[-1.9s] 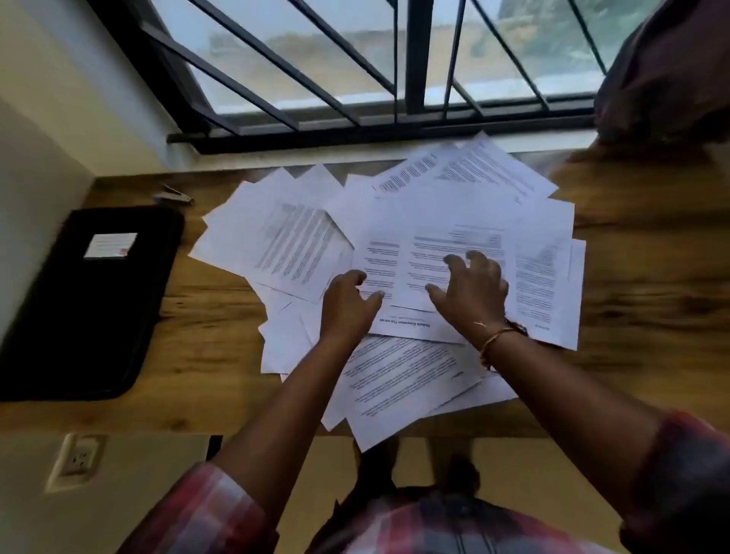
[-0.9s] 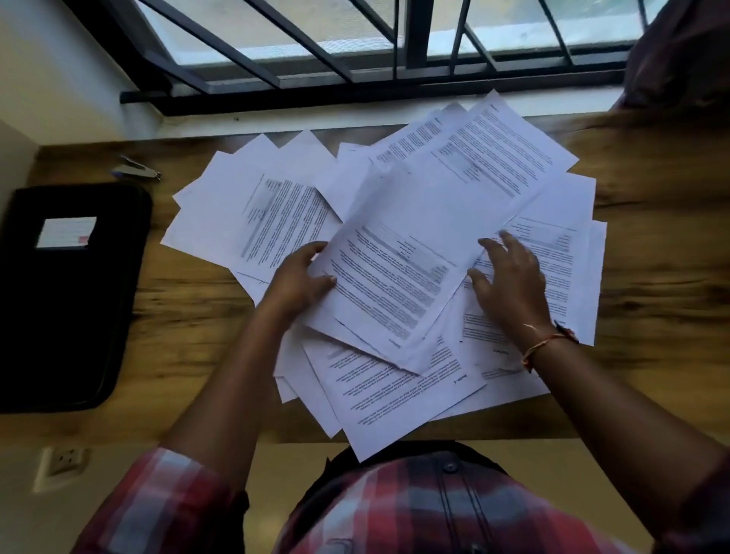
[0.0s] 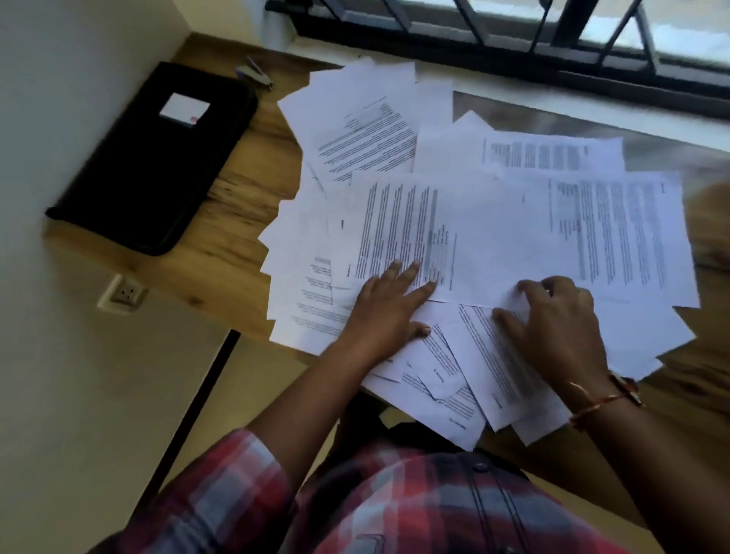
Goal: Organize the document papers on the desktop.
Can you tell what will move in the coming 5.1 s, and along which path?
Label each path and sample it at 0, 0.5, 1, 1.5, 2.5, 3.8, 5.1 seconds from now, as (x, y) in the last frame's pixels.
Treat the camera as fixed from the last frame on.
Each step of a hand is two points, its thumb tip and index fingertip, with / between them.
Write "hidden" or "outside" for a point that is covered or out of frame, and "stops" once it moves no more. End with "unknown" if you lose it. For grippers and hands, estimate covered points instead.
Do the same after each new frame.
printed sheet with text and table: (593, 234) (593, 234) (593, 234) (574, 223) (503, 258) (460, 278) (467, 278)
printed sheet with text and table: (424, 236) (414, 264) (400, 267) (412, 277) (400, 296) (394, 297) (390, 290)
loose pile of printed papers: (456, 251) (454, 246) (455, 243) (448, 246) (436, 243) (438, 253) (441, 237)
left hand: (429, 324)/(434, 276) (401, 313)/(390, 297) (372, 287)/(350, 255) (373, 274)/(360, 237) (372, 281)/(363, 237) (400, 262)/(400, 222) (359, 187)/(349, 161)
right hand: (501, 311)/(527, 289) (477, 287)/(496, 259) (463, 277)/(487, 258) (509, 242)/(547, 228) (496, 245)/(508, 213) (498, 246)/(533, 223) (455, 241)/(480, 222)

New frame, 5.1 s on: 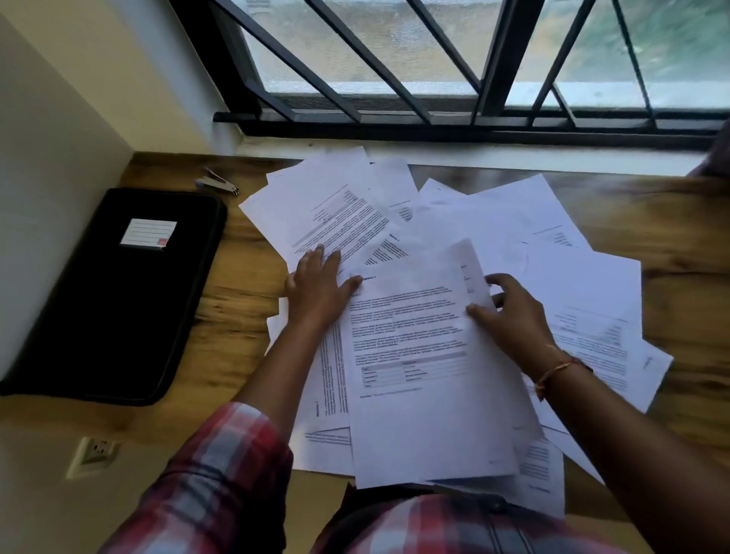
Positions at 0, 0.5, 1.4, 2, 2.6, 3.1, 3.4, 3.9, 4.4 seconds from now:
printed sheet with text and table: (479, 331) (482, 320) (534, 312) (682, 334) (674, 330) (691, 318) (691, 318) (691, 318) hidden
printed sheet with text and table: (422, 371) (432, 357) (427, 369) (430, 353) (430, 353) (365, 345) (339, 333) (327, 343) (329, 346)
printed sheet with bold title: (325, 377) (324, 376) (338, 380) (338, 380) (338, 380) (270, 379) (242, 364) (232, 365) (232, 365)
loose pile of printed papers: (439, 297) (422, 309) (408, 302) (408, 302) (413, 312) (347, 302) (325, 304) (321, 296) (341, 279)
left hand: (356, 274)/(336, 250) (352, 306)/(337, 277) (380, 341)/(383, 294) (582, 391)/(596, 327) (641, 393)/(636, 315) (536, 355)/(523, 281) (482, 351)/(472, 274) (419, 324)/(396, 270) (297, 330)/(256, 316)
right hand: (468, 306)/(483, 281) (489, 295)/(501, 290) (572, 285)/(571, 275) outside (715, 325)/outside (544, 307)/(540, 274) (485, 298)/(478, 267) (428, 284)/(430, 269) (361, 317)/(379, 290)

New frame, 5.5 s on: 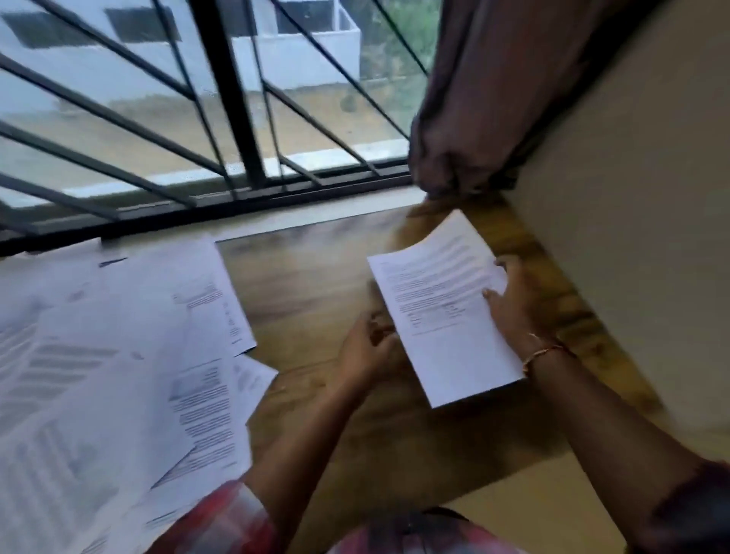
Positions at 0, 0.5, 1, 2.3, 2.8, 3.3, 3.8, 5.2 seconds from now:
printed sheet with text and table: hidden (541, 308) (530, 305) hidden hidden hidden hidden (519, 297)
printed sheet with text and table: (447, 308) (461, 307) (462, 304) hidden hidden hidden hidden (451, 311)
printed sheet with bold title: hidden hidden hidden (29, 498) (11, 497) outside outside (354, 325)
left hand: (404, 338)/(394, 315) (474, 352)/(456, 310) (480, 350)/(458, 307) outside outside outside outside (323, 345)/(301, 323)
right hand: (491, 292)/(501, 265) (496, 313)/(505, 290) (488, 313)/(496, 287) (80, 500)/(69, 445) (64, 503)/(86, 437) outside/(4, 383) (60, 346)/(94, 358) (358, 350)/(359, 320)

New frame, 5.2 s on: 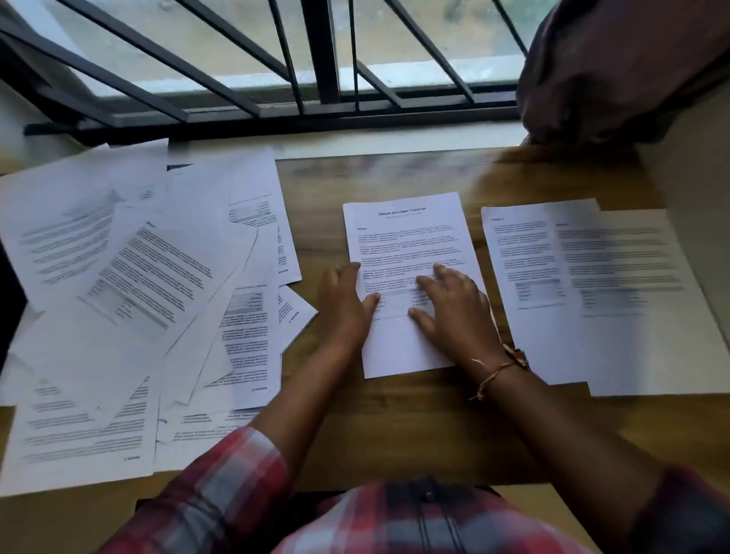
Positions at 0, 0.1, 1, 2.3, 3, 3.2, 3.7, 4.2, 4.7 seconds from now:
printed sheet with bold title: (413, 282) (413, 282) (372, 277) stops
loose pile of printed papers: (148, 308) (148, 308) (160, 308) (157, 305) (151, 309) (154, 309) (159, 301) (167, 296) (186, 316)
left hand: (376, 294)/(357, 266) (373, 294)/(353, 267) (108, 362)/(45, 357) (117, 400)/(59, 397) (112, 393)/(55, 385) (112, 392)/(59, 375) (115, 392)/(48, 392) (111, 382)/(70, 364) (115, 392)/(83, 387)
right hand: (412, 308)/(420, 276) (407, 310)/(417, 277) (168, 339)/(174, 307) (195, 351)/(203, 310) (182, 386)/(186, 364) (188, 390)/(182, 368) (182, 397)/(177, 352) (194, 381)/(172, 346) (202, 376)/(184, 347)

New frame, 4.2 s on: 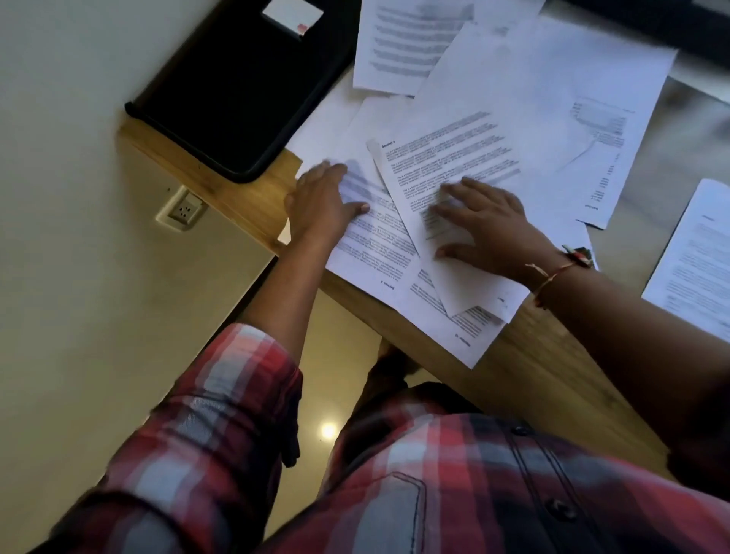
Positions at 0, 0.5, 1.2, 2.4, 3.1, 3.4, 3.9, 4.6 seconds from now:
loose pile of printed papers: (468, 154) (473, 186) (501, 156) (467, 147) (452, 144) (459, 129) (460, 124) (458, 122)
left hand: (367, 200)/(343, 161) (373, 212)/(348, 190) (392, 289)/(358, 247) (434, 288)/(476, 238) (453, 293)/(476, 246) (443, 287)/(476, 241) (438, 282)/(474, 241) (427, 272)/(458, 237)
right hand: (438, 250)/(433, 203) (448, 251)/(445, 212) (455, 293)/(444, 259) (479, 325)/(528, 283) (443, 319)/(497, 339) (442, 320)/(508, 340) (499, 328)/(523, 342) (492, 304)/(540, 324)

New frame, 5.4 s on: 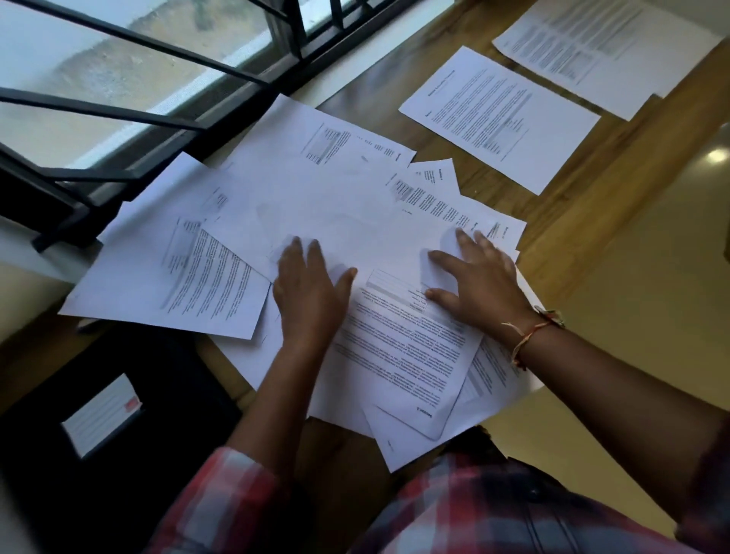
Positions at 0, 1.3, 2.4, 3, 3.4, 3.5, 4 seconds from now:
loose pile of printed papers: (319, 274) (305, 274) (286, 268) (295, 253) (314, 235) (328, 226) (377, 184)
left hand: (347, 267)/(306, 242) (268, 318)/(226, 309) (411, 273)/(385, 228) (412, 279)/(384, 231) (447, 246)/(409, 188) (470, 219)/(432, 157) (467, 222)/(427, 166)
right hand: (425, 290)/(429, 251) (394, 290)/(410, 248) (435, 175)/(444, 173) (444, 163)/(449, 163) (457, 166)/(465, 174) (461, 163)/(468, 170) (463, 174)/(464, 180)

